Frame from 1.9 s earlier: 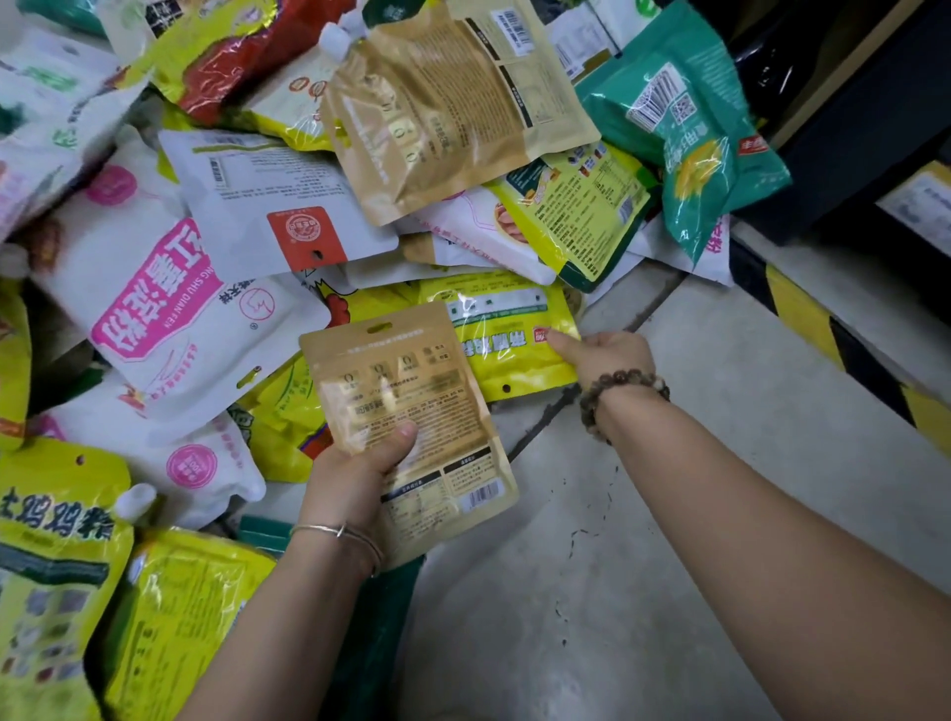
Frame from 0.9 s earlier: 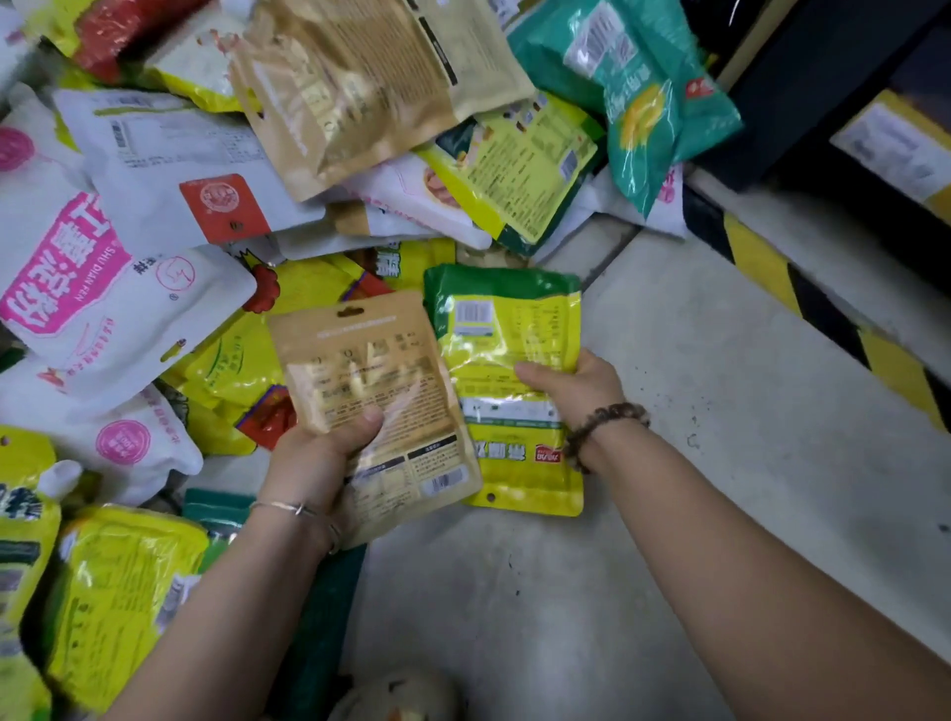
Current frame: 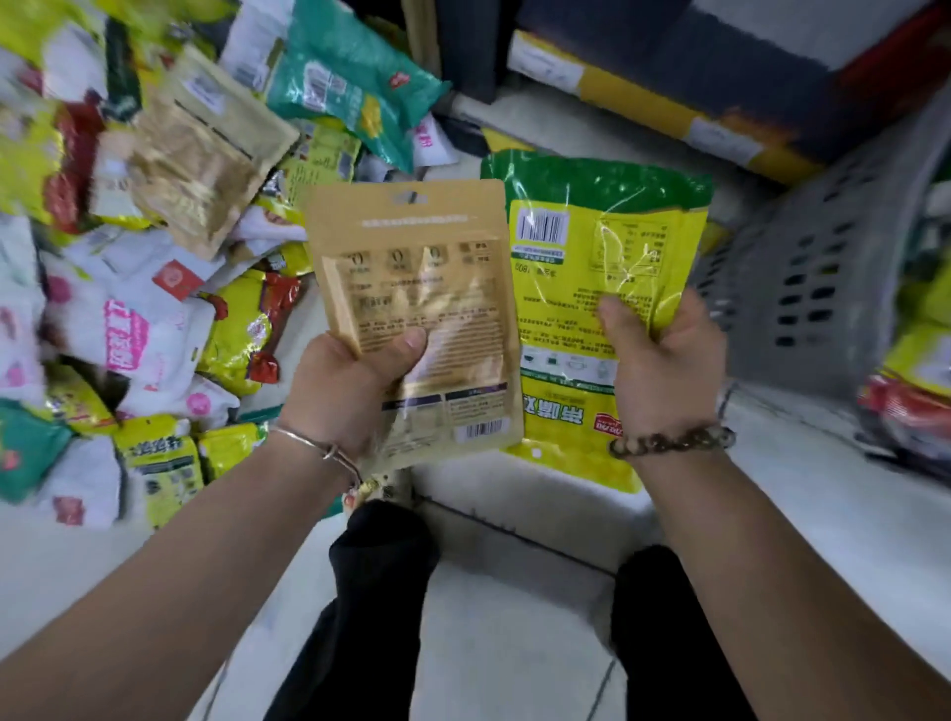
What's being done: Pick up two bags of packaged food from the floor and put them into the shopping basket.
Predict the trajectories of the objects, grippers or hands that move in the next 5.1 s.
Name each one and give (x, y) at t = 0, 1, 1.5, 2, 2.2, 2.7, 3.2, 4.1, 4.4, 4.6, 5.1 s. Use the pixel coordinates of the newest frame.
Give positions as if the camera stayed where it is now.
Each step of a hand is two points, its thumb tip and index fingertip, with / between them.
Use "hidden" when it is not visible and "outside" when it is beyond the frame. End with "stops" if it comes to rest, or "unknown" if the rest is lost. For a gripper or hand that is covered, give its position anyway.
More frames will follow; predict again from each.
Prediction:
tan food pouch: (421, 320) outside outside outside outside stops
yellow bag with green edge: (591, 312) outside outside outside outside stops
white and pink starch bag: hidden hidden hidden hidden hidden (232, 579) (232, 579) (230, 560) (239, 562) (246, 559) (218, 570)
yellow seasoning bag with blue lettering: (230, 447) (230, 447) (230, 447) (230, 447) (230, 447) (230, 447) (230, 447) (230, 447) (258, 475) (258, 471) (260, 455)
left hand: (424, 332)/(431, 325) outside outside outside outside outside/(864, 386) outside/(20, 674) (256, 563)/(209, 561) (260, 555)/(207, 556) (251, 554)/(215, 559) (197, 551)/(197, 576)
right hand: (618, 294)/(634, 287) outside outside outside outside outside (221, 603)/(219, 518) (216, 467)/(220, 416) (241, 467)/(252, 434) (246, 461)/(260, 437) (255, 436)/(272, 427)

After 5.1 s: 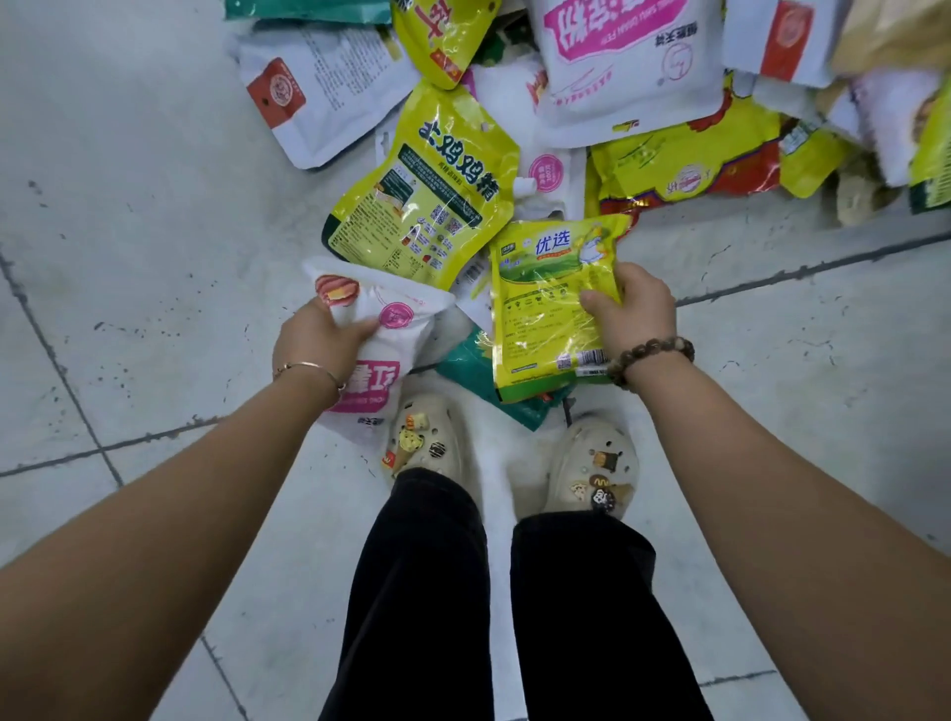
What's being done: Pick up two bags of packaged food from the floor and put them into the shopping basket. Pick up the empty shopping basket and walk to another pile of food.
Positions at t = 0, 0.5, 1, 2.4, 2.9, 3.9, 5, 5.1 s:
white and pink starch bag: (371, 345) (467, 383) hidden outside outside outside stops
yellow seasoning bag with blue lettering: (553, 305) (777, 425) hidden outside outside outside stops
left hand: (377, 309)/(347, 328) (502, 274)/(430, 301) unknown
right hand: (582, 289)/(597, 295) (828, 463)/(841, 468) unknown

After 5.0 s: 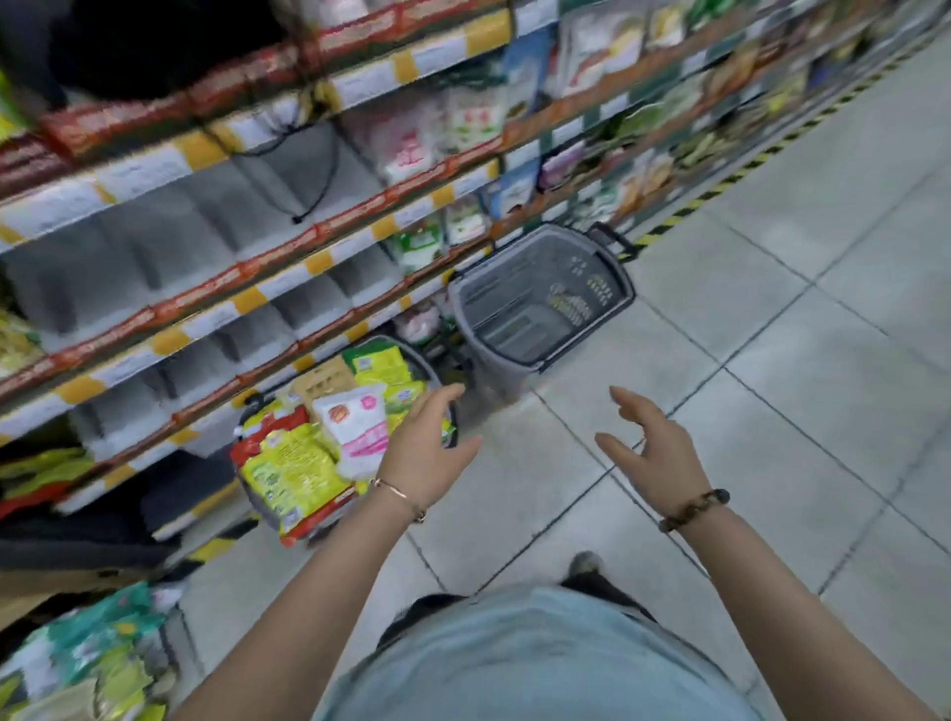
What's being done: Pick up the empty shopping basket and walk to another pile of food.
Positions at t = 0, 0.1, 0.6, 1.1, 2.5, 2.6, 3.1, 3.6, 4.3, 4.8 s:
gray shopping basket: (538, 305) (538, 305) (538, 305) (538, 305) (533, 319) (530, 322) (556, 313) (601, 288) (632, 345) (520, 504)
left hand: (476, 434)/(461, 385) (542, 408)/(527, 361) (646, 304)/(627, 275) (616, 197)/(601, 187) (576, 322)/(575, 348) (568, 332)/(570, 357) (603, 331)/(606, 354) (683, 312)/(698, 342) (779, 415)/(780, 426) (659, 652)/(678, 637)
right hand: (596, 433)/(606, 387) (668, 414)/(679, 371) (767, 286)/(768, 258) (719, 174)/(712, 162) (514, 256)/(495, 255) (507, 260)/(488, 255) (510, 256)/(507, 254) (530, 228)/(518, 229) (534, 273)/(519, 276) (399, 413)/(406, 402)

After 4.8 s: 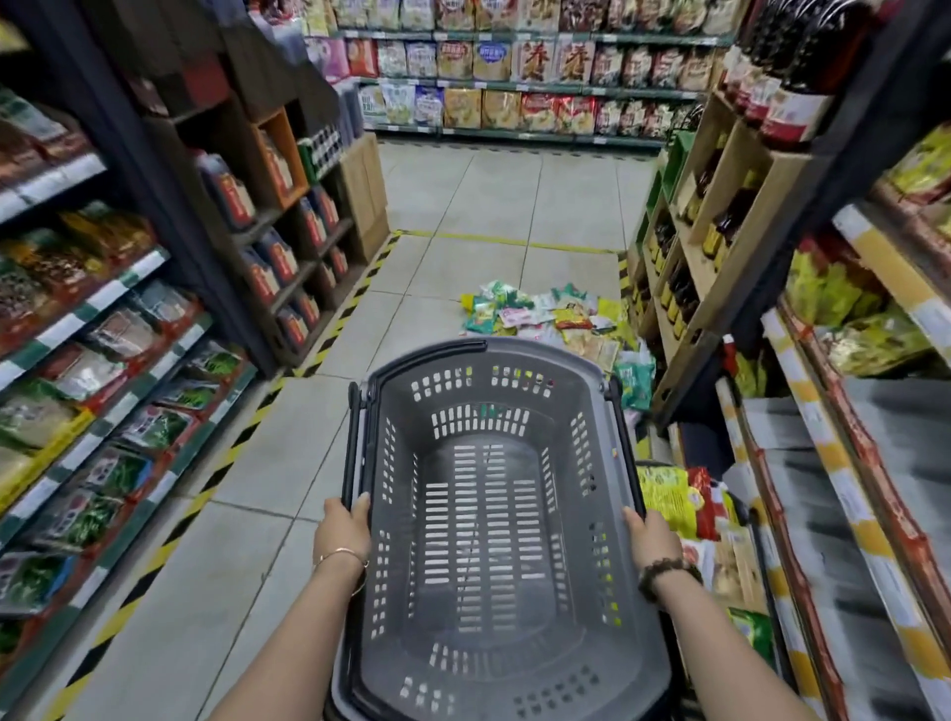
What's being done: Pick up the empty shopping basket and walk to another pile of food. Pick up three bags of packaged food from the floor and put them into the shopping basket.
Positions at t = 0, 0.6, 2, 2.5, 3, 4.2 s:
gray shopping basket: (490, 535) (517, 370) (606, 396) (610, 401) (669, 662) (669, 662)
left hand: (359, 491)/(347, 516) (448, 301)/(435, 313) (604, 352)/(597, 353) (611, 356)/(604, 356) (586, 310)/(591, 313) (476, 315)/(480, 317)
right hand: (625, 506)/(634, 530) (612, 377)/(613, 401) (612, 438)/(602, 443) (609, 443)/(604, 449) (602, 360)/(618, 373) (498, 333)/(506, 337)

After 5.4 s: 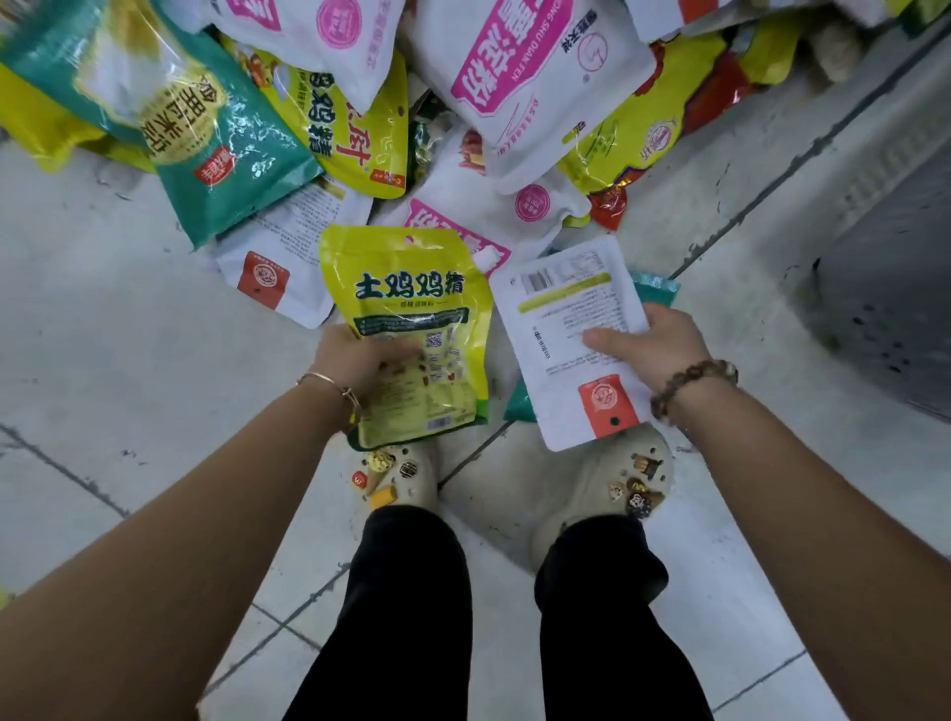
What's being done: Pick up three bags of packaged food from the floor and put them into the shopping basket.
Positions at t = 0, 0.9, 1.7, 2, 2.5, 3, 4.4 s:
yellow spouted chicken seasoning pouch: (412, 334) (424, 310) (397, 287) (373, 227) hidden hidden outside
white pouch with red label: (580, 342) (491, 343) (467, 327) (532, 357) hidden hidden outside
teal corn starch bag: (632, 305) (600, 341) (617, 342) (856, 383) hidden outside outside
left hand: (419, 348)/(411, 335) (484, 349)/(475, 338) (449, 321)/(447, 309) (502, 340)/(514, 309) unknown
right hand: (578, 335)/(595, 324) (579, 326)/(622, 329) (635, 321)/(644, 320) (882, 375)/(919, 361) unknown

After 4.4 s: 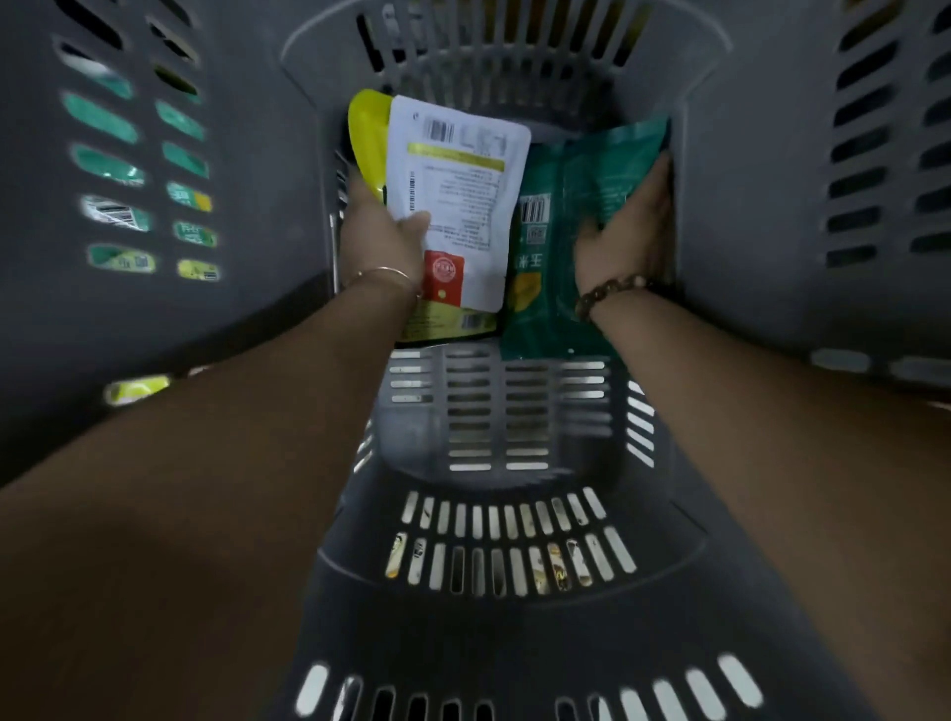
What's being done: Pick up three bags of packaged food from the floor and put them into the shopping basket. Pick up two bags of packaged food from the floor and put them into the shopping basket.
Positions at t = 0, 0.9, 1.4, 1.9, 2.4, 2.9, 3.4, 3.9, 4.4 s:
white pouch with red label: (453, 204) (442, 205) (434, 210) (434, 210) hidden hidden hidden hidden hidden
teal corn starch bag: (580, 238) (571, 241) (573, 256) (573, 256) (573, 256) hidden hidden hidden hidden
white and pink starch bag: (140, 693) (140, 693) (140, 693) (140, 693) (140, 693) (140, 693) (177, 659) outside outside
left hand: (414, 216)/(369, 175) (460, 300)/(443, 217) (422, 334)/(378, 226) outside outside (161, 698)/(123, 668) (195, 626)/(146, 636) (112, 713)/outside outside
right hand: (593, 213)/(669, 149) (521, 298)/(546, 215) (532, 334)/(564, 228) outside outside (120, 653)/(132, 602) (49, 639)/(34, 602) outside outside

